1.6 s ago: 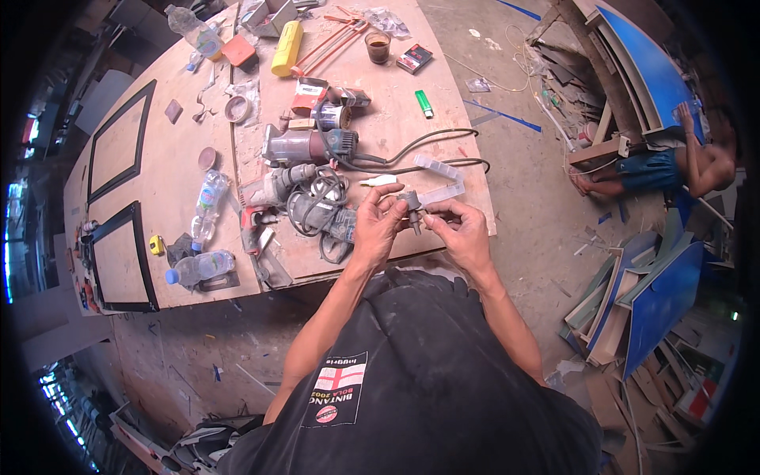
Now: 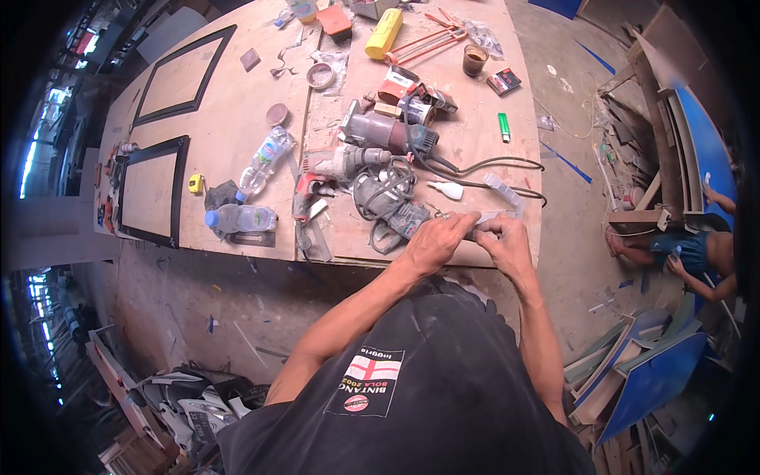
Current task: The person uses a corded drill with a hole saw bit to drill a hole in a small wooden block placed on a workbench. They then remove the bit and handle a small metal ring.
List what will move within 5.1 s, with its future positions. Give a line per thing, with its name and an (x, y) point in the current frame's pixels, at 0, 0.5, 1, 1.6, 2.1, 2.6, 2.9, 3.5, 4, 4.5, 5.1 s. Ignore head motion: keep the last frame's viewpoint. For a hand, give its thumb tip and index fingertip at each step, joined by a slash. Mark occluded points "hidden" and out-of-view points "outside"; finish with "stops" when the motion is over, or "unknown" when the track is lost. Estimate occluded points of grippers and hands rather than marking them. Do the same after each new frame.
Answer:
gray metal hole saw cup: (471, 232) (455, 214) (468, 215) (474, 226) (540, 247) (573, 295) (583, 293) (570, 276) (555, 256) (555, 257) (557, 264)
thin metal pilot drill bit: hidden (532, 214) (606, 232) (639, 278) (647, 315) (654, 326) (657, 322) (657, 307) (654, 307) (656, 300) (660, 293)
left hand: (460, 233)/(475, 213) (450, 223)/(456, 202) (473, 231)/(472, 205) (475, 241)/(477, 218) (540, 260)/(544, 242) (570, 306)/(571, 297) (581, 303)/(581, 294) (568, 288)/(569, 277) (554, 268)/(555, 257) (556, 267)/(554, 256) (559, 276)/(557, 265)
right hand: (475, 236)/(476, 231) (531, 215)/(530, 211) (607, 240)/(605, 237) (638, 287)/(631, 282) (644, 321)/(639, 322) (652, 331)/(646, 333) (655, 326)/(653, 322) (654, 312)/(654, 309) (652, 312)/(652, 308) (655, 308)/(654, 300) (661, 299)/(658, 293)

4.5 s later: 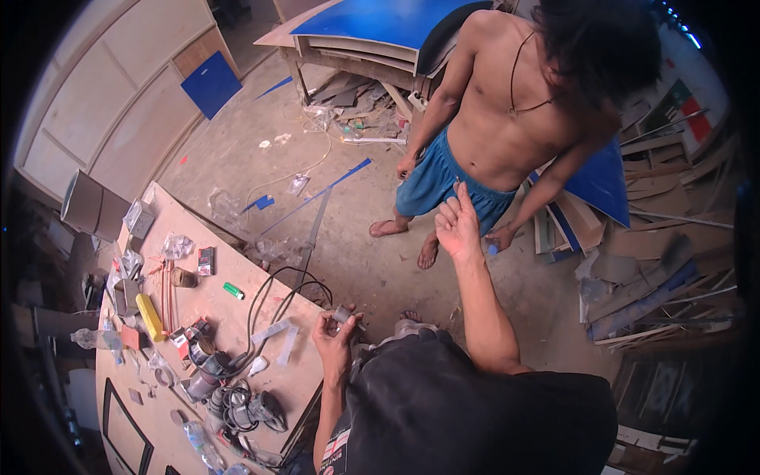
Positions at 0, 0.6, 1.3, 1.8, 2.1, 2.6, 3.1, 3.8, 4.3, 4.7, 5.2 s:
gray metal hole saw cup: (342, 315) (349, 316) (348, 313) (353, 308) (354, 309) (355, 307) (340, 300) (345, 299) (345, 298) (346, 297) (388, 303)
thin metal pilot drill bit: (457, 180) (452, 170) (443, 156) (453, 155) (448, 165) (439, 180) (380, 252) (364, 291) (365, 290) (367, 290) (407, 285)
left hand: (352, 318)/(343, 314) (361, 318)/(351, 315) (359, 314)/(350, 312) (364, 310)/(353, 304) (365, 311)/(347, 299) (366, 311)/(350, 295) (348, 305)/(332, 287) (351, 304)/(337, 285) (351, 303)/(338, 284) (354, 304)/(338, 284) (406, 307)/(393, 286)
right hand: (466, 184)/(456, 184) (459, 172)/(451, 174) (446, 160)/(448, 172) (458, 158)/(454, 165) (456, 166)/(463, 189) (445, 179)/(439, 183) (390, 255)/(386, 249) (374, 291)/(371, 284) (374, 291)/(372, 284) (373, 288)/(373, 284) (413, 282)/(413, 280)

